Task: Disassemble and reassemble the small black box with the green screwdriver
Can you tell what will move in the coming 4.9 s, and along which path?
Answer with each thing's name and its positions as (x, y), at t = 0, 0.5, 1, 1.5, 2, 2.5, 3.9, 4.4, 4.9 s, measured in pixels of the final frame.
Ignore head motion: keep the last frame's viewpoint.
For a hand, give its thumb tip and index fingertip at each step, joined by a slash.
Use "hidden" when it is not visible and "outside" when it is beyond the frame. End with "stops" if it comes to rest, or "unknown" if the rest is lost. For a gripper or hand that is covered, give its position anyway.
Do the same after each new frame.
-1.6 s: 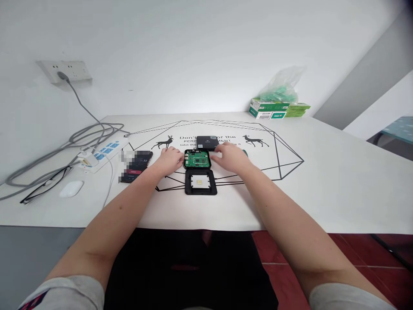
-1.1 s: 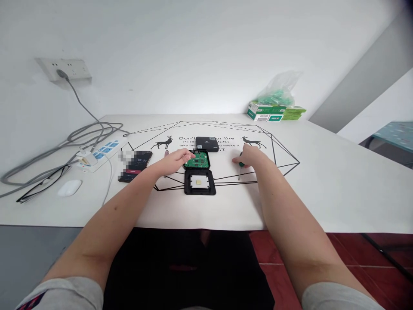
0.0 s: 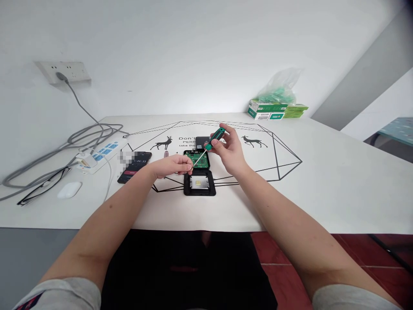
green and black screwdriver: (211, 145) (207, 147) (204, 150) (196, 158) (191, 163) (197, 161) (191, 164) stops
left hand: (195, 170)/(188, 171) (194, 173)/(189, 174) (193, 180)/(189, 178) (191, 184)/(188, 184) (189, 183)/(191, 184) (188, 184)/(191, 183) (188, 183)/(192, 183) (176, 157)/(179, 159) (172, 159)/(178, 157)
right hand: (211, 140)/(218, 124) (207, 146)/(211, 126) (204, 151)/(206, 130) (198, 160)/(194, 138) (197, 161)/(187, 145) (193, 165)/(195, 150) (195, 161)/(187, 148) (197, 159)/(193, 149) (200, 158)/(195, 147)

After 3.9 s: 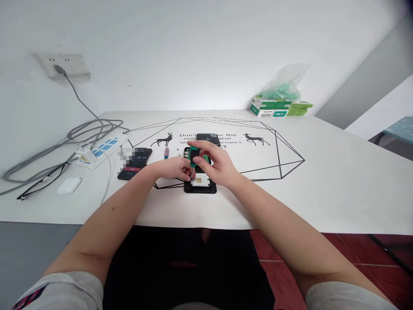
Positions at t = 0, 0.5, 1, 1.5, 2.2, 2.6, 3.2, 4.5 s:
left hand: (189, 180)/(192, 181) (177, 154)/(179, 156) (172, 155)/(179, 154) (174, 156)/(180, 156) (178, 155)/(180, 159) (177, 156)/(177, 161) (181, 152)/(180, 157) (189, 158)/(190, 164)
right hand: (196, 158)/(188, 145) (198, 156)/(195, 146) (202, 154)/(196, 144) (202, 152)/(195, 144) (202, 150)/(194, 142) (197, 149)/(196, 142) (194, 152)/(193, 146) (192, 153)/(192, 144)

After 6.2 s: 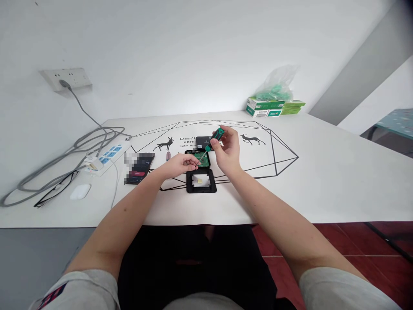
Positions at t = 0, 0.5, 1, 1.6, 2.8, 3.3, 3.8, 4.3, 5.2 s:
green and black screwdriver: (212, 143) (202, 151) (199, 157) (208, 148) (209, 149) (210, 152) stops
left hand: (198, 169)/(198, 166) (194, 182)/(196, 178) (194, 181)/(195, 179) (196, 173)/(196, 169) (198, 170)/(199, 166) (177, 156)/(181, 156) (173, 156)/(177, 154) (173, 157)/(178, 151) (174, 155)/(178, 157)
right hand: (211, 140)/(219, 129) (202, 150)/(204, 135) (198, 156)/(197, 140) (206, 146)/(212, 130) (208, 148)/(209, 134) (207, 150)/(207, 138) (213, 144)/(208, 139) (214, 144)/(207, 139) (212, 145)/(210, 140)

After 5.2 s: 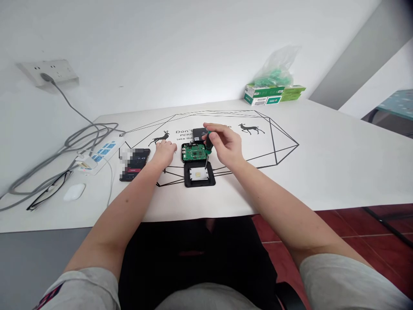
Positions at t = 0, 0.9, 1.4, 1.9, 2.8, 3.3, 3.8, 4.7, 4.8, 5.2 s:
green and black screwdriver: (209, 146) (211, 147) (206, 144) (209, 146) (211, 136) (212, 140) (207, 151) (208, 156) (209, 156) (211, 152)
left hand: (171, 150)/(175, 152) (188, 151)/(187, 155) (195, 159)/(192, 163) (196, 161)/(192, 165) (198, 162)/(197, 166) (206, 168)/(205, 173) (208, 176)/(208, 181) (201, 170)/(207, 174) (197, 164)/(203, 168) (180, 150)/(185, 153)
right hand: (208, 136)/(207, 131) (202, 140)/(210, 134) (202, 140)/(201, 131) (202, 142)/(210, 134) (207, 134)/(217, 119) (210, 139)/(214, 124) (206, 151)/(208, 137) (210, 154)/(205, 143) (212, 149)/(207, 142) (208, 149)/(215, 139)

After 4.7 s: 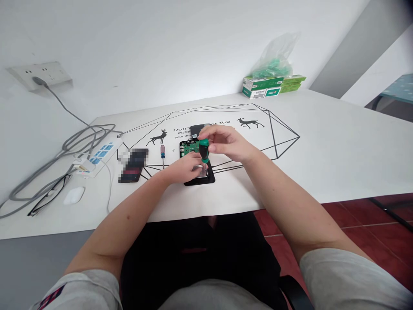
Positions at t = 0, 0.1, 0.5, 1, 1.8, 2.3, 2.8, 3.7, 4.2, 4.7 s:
green and black screwdriver: (205, 153) (205, 153) (208, 150) (207, 149) (207, 146) (209, 148) (204, 150) (205, 154) (210, 139) (221, 153)
black box cover with metal plate and label: (200, 175) (200, 175) (200, 175) (200, 175) (200, 175) (200, 175) (200, 175) (200, 175) (199, 172) (193, 149)
left hand: (200, 168)/(207, 171) (196, 162)/(202, 165) (178, 148)/(183, 151) (176, 148)/(181, 150) (178, 149)/(182, 150) (199, 176)/(203, 168) (199, 178)/(204, 167) (204, 177)/(208, 168) (201, 177)/(207, 162) (193, 152)/(186, 127)
right hand: (207, 152)/(202, 140) (208, 147)/(203, 139) (204, 147)/(212, 136) (200, 147)/(207, 134) (197, 145)/(201, 134) (200, 143)/(212, 137) (202, 140)/(201, 136) (206, 149)/(210, 139) (209, 127)/(214, 123) (205, 139)/(207, 136)

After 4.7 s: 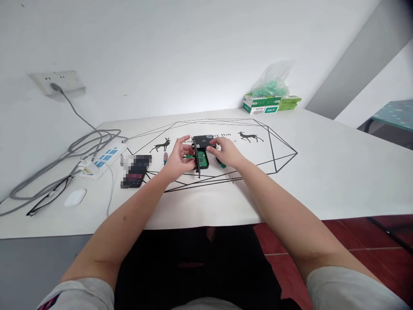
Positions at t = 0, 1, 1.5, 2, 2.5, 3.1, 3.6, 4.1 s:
green and black screwdriver: (222, 164) (225, 169) (225, 169) (225, 169) (225, 169) (216, 146) (198, 150) (206, 146)
black box body with green circuit board: (197, 160) (197, 160) (197, 160) (194, 163) (196, 170) stops
left hand: (196, 161)/(190, 137) (189, 168)/(188, 156) (189, 165)/(188, 156) (188, 165)/(189, 153) (177, 157)/(181, 152) (174, 158)/(180, 159) (171, 160)/(178, 159) (177, 155)/(185, 155)
right hand: (207, 149)/(209, 147) (198, 169)/(192, 155) (196, 165)/(191, 156) (196, 166)/(190, 157) (203, 159)/(203, 153) (210, 135)/(218, 143) (198, 148)/(203, 146) (206, 139)/(212, 140)

